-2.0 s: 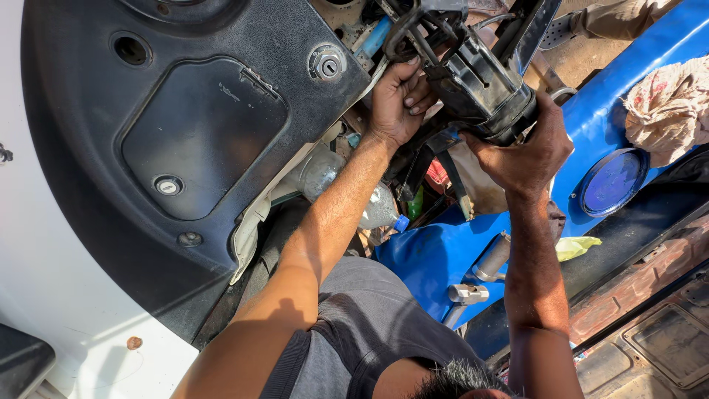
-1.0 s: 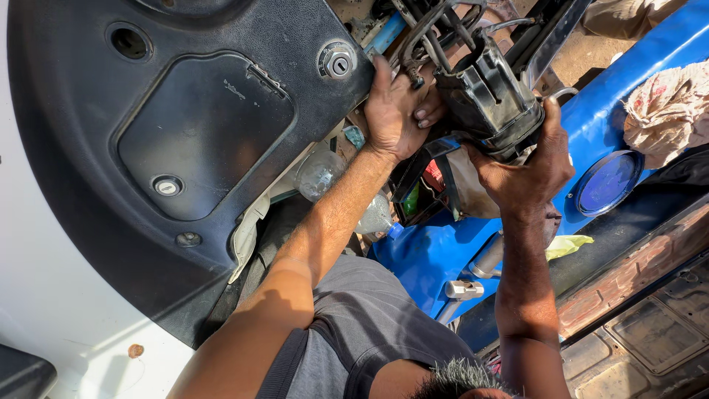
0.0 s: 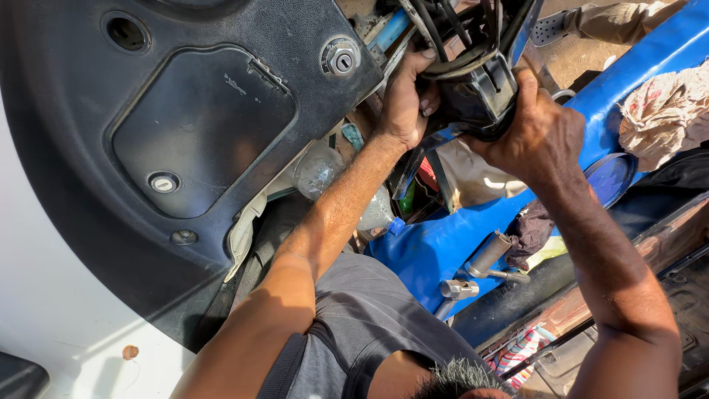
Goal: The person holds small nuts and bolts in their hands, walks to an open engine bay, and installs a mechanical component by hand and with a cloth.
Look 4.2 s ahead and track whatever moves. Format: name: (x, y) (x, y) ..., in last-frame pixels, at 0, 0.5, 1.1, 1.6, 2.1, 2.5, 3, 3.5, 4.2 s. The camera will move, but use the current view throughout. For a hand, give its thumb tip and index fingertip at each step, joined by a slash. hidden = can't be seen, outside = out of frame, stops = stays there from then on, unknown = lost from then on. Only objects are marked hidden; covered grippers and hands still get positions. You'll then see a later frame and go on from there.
black mechanical housing with cables: (476, 89) (468, 88) (462, 93) (462, 94) (471, 91) (469, 87) (467, 82) (463, 91) (461, 89)
small metal nuts and bolts: hidden hidden hidden (564, 140) hidden hidden hidden (557, 94) hidden
left hand: (427, 55)/(434, 62) (429, 64)/(436, 41) (415, 69)/(434, 59) (409, 62)/(425, 66) (403, 60)/(425, 51) (405, 57)/(427, 50) (405, 56)/(428, 49) (407, 57)/(429, 65) (414, 56)/(428, 69)
right hand: (460, 133)/(517, 59) (453, 127)/(505, 59) (446, 130)/(499, 65) (558, 105)/(561, 106) (421, 113)/(424, 92) (418, 120)/(416, 96) (413, 116)/(413, 92) (568, 80)/(568, 83) (501, 20)/(472, 19)

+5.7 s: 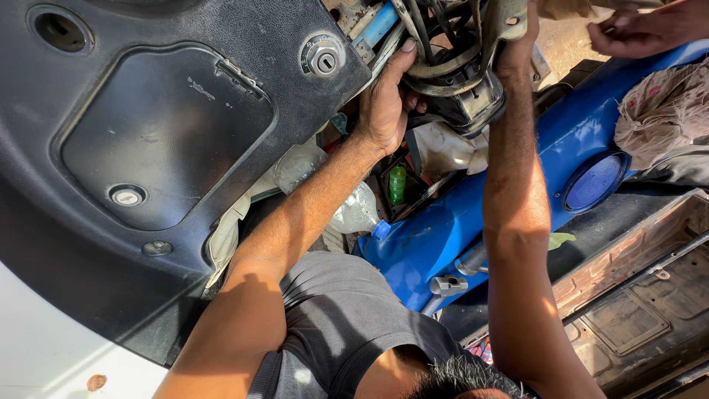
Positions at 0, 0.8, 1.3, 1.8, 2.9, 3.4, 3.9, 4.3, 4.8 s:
black mechanical housing with cables: (463, 93) (481, 96) (481, 79) (479, 74) (468, 95) (478, 98) (478, 99) (478, 87) (478, 87)
small metal nuts and bolts: hidden (574, 74) (427, 127) (427, 115) hidden hidden hidden hidden (456, 114)
left hand: (408, 45)/(425, 51) (410, 51)/(430, 51) (410, 44)/(440, 57) (411, 48)/(436, 61) (424, 54)/(429, 46) (429, 46)/(449, 44) (419, 57)/(437, 52) (397, 92)/(403, 75) (438, 109)/(460, 107)
right hand: (530, 10)/(490, 6) (592, 65)/(601, 63) (438, 118)/(432, 102) (439, 111)/(439, 92) (507, 29)/(512, 31) (512, 20)/(518, 20) (513, 30)/(519, 30) (496, 68)/(504, 65) (448, 109)/(459, 97)

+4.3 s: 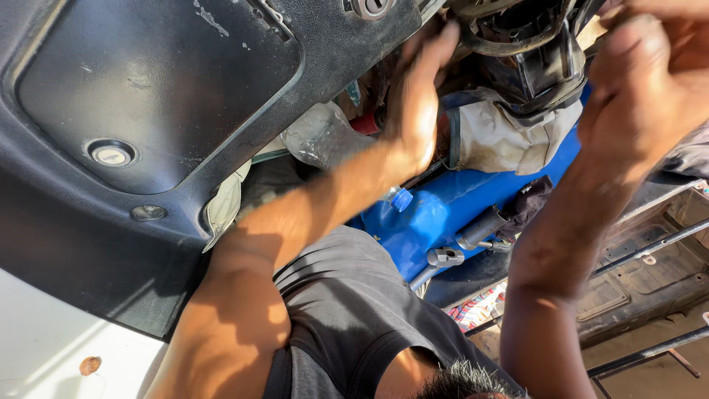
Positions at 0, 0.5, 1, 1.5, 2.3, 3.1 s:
small metal nuts and bolts: hidden (527, 87) (544, 105) (518, 103) (508, 120) (493, 115)
left hand: (441, 48)/(447, 25) (511, 79)/(530, 78) (498, 79)/(497, 74) (486, 95)/(488, 84) (496, 117)/(510, 104) (480, 92)/(486, 114)
right hand: (578, 31)/(587, 29) (517, 79)/(536, 65) (553, 113)/(585, 86) (525, 117)/(541, 81) (514, 125)/(523, 116) (506, 122)/(521, 119)

